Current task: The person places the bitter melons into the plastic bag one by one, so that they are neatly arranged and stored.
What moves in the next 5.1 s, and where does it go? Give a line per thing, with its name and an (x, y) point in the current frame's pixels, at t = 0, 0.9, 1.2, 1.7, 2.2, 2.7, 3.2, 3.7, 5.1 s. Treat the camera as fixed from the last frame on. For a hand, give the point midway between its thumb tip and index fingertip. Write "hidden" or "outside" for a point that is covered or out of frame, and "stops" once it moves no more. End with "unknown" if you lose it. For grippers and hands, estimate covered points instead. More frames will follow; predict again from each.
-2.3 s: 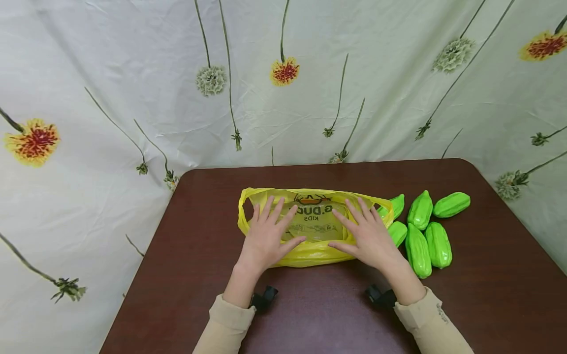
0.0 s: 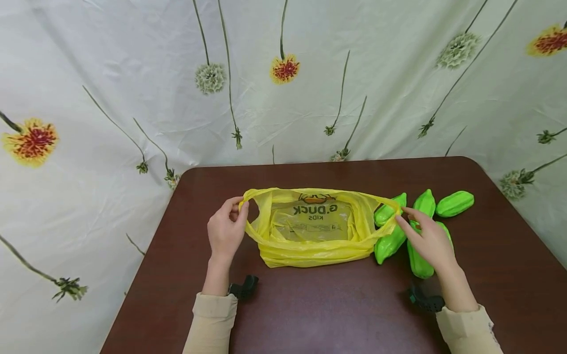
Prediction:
green bitter melon: (443, 238) (444, 242) (450, 244) (446, 243) (435, 221) (401, 205) (354, 199) (316, 202) (294, 224)
right hand: (388, 213) (422, 230) (437, 234) (438, 229) (429, 208) (395, 192) (350, 187) (310, 191) (286, 212)

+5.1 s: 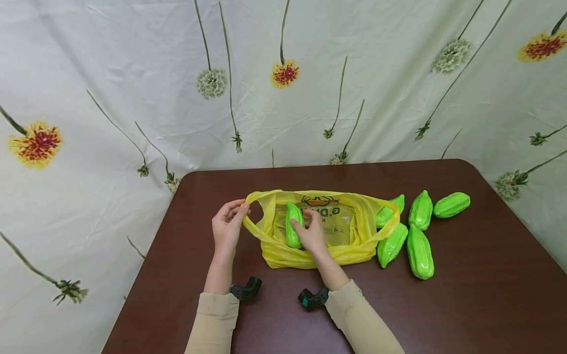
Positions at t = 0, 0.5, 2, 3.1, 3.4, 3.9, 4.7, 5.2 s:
green bitter melon: (420, 253) (420, 253) (420, 253) (416, 251) (417, 249) (421, 235) (391, 205) (351, 205)
right hand: (287, 214) (290, 212) (388, 202) (408, 229) (408, 227) (417, 215) (391, 187) (347, 187)

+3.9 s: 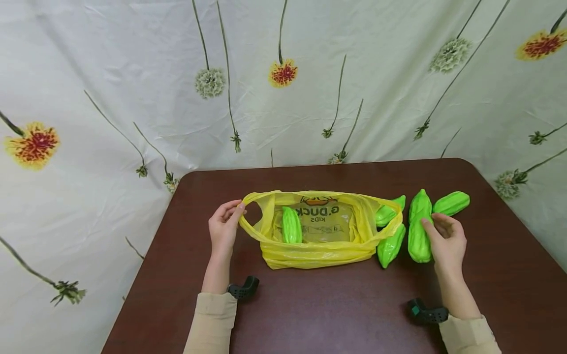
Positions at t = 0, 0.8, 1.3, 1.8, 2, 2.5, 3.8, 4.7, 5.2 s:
green bitter melon: (420, 235) (390, 205) (349, 205) (322, 207) (316, 209) (310, 218) (313, 226) stops
right hand: (416, 215) (389, 186) (345, 186) (317, 190) (311, 191) (302, 200) (303, 206) (320, 191) (366, 186)

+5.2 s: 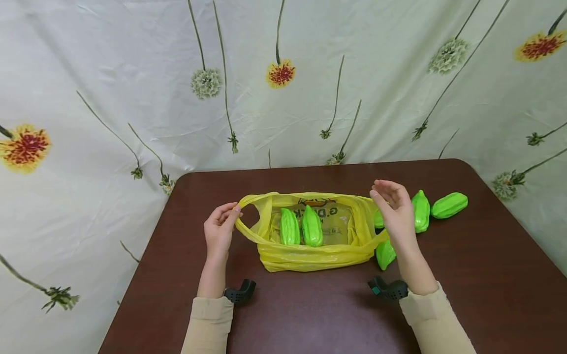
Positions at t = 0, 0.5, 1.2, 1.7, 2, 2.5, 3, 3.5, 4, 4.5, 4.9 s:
green bitter melon: (385, 253) (385, 253) (385, 253) (388, 250) (388, 251) (393, 254) (391, 252) (396, 250) (410, 237) (412, 219) (391, 212)
right hand: (364, 187) (396, 201) (393, 222) (389, 227) (387, 226) (386, 227) (385, 226) (389, 225) (405, 214) (407, 194) (388, 188)

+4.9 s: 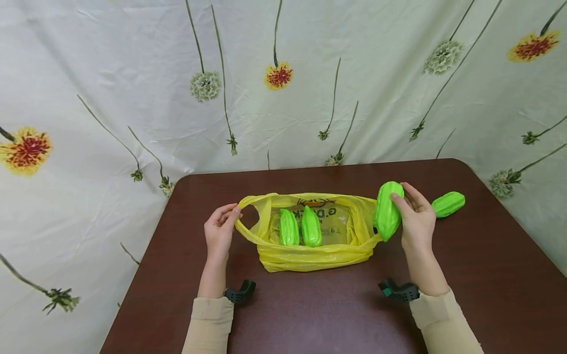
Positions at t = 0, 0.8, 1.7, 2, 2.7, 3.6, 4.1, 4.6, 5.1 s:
green bitter melon: (388, 210) (342, 216) (329, 227) stops
right hand: (385, 187) (336, 193) (322, 204) (323, 203) (357, 184) (413, 189) (417, 199) (412, 204) (408, 206)

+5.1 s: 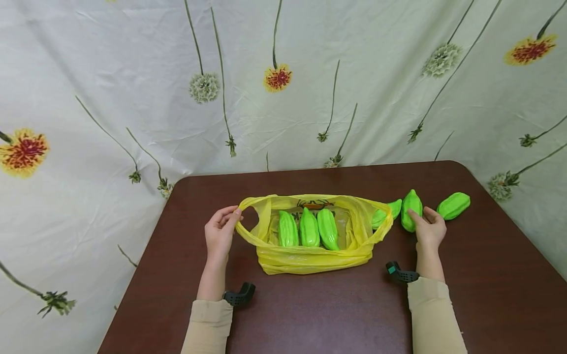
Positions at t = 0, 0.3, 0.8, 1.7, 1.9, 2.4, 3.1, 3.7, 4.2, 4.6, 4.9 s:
green bitter melon: (411, 211) (413, 209) (415, 194) (378, 191) (365, 194) (351, 207) (344, 225) stops
right hand: (407, 207) (409, 205) (410, 192) (374, 189) (362, 193) (345, 203) (336, 217) (348, 205) (389, 191) (402, 192) (398, 198)

